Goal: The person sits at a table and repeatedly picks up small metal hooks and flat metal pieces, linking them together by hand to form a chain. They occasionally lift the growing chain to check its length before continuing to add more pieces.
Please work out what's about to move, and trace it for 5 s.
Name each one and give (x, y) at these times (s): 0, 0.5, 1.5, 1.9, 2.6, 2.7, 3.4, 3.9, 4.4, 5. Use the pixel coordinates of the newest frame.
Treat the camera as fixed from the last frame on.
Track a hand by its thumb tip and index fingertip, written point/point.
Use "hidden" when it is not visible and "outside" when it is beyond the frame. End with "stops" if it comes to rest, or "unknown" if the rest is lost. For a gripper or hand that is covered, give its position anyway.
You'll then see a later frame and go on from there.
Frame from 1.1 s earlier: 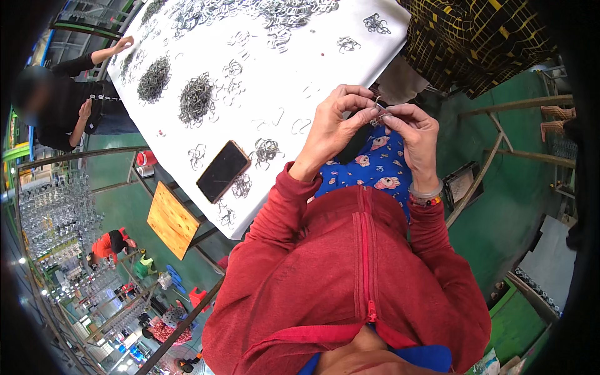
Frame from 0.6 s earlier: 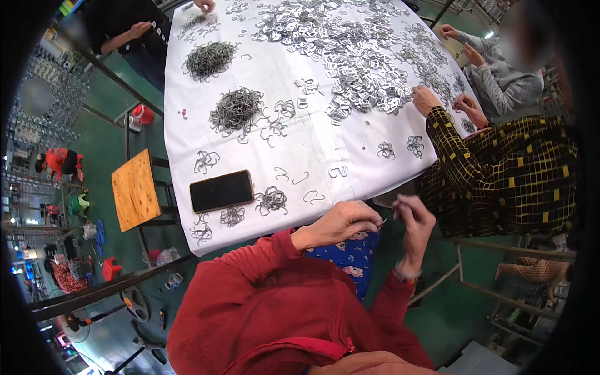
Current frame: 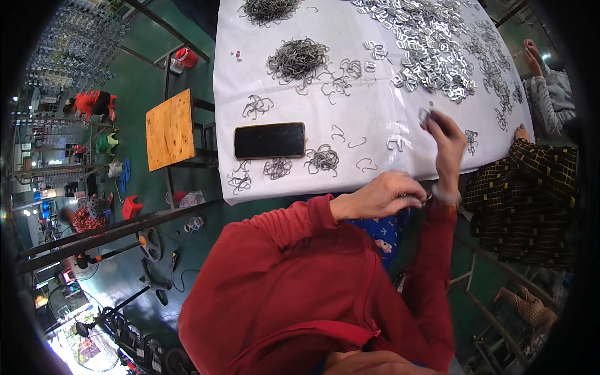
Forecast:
chain of linked metal hooks and flat pieces: (427, 199) (441, 201) (429, 195) (422, 206) (418, 219) (424, 218) (430, 212) (427, 211) (432, 219) (415, 208)
flat silver metal piece: (425, 116) (445, 192) hidden hidden hidden hidden hidden hidden hidden hidden
small wire hook: hidden hidden hidden hidden hidden hidden (359, 71) (438, 207) hidden hidden
left hand: (416, 205)/(421, 199) (430, 208)/(434, 201) (356, 85)/(353, 79) (340, 71)/(335, 70) (337, 63)/(334, 59) (343, 74)/(338, 69) (356, 71)/(359, 64) (434, 206)/(434, 200) (428, 215)/(433, 211) (407, 210)/(412, 205)
right hand: (430, 123)/(430, 114) (448, 201)/(455, 193) (439, 208)/(445, 203) (442, 217)/(448, 213) (439, 230)/(446, 227) (440, 232)/(447, 228) (440, 223)/(446, 219) (434, 216)/(440, 210) (439, 217)/(442, 215) (418, 90)/(419, 77)

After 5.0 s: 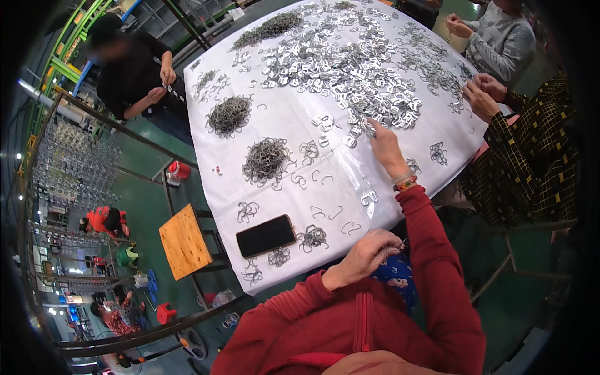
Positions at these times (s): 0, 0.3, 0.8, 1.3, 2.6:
chain of linked metal hooks and flat pieces: (401, 246) (397, 244) (418, 230) (408, 236) (412, 238)
flat silver metal piece: (368, 128) (387, 153) (419, 222) hidden hidden
left hand: (395, 251)/(397, 245) (403, 247)/(405, 240) (412, 239)/(412, 233) (342, 192)/(341, 180) (410, 238)/(411, 232)
right hand: (373, 137)/(369, 125) (387, 149)/(384, 144) (425, 227)/(426, 220) (430, 235)/(435, 227) (418, 239)/(417, 235)

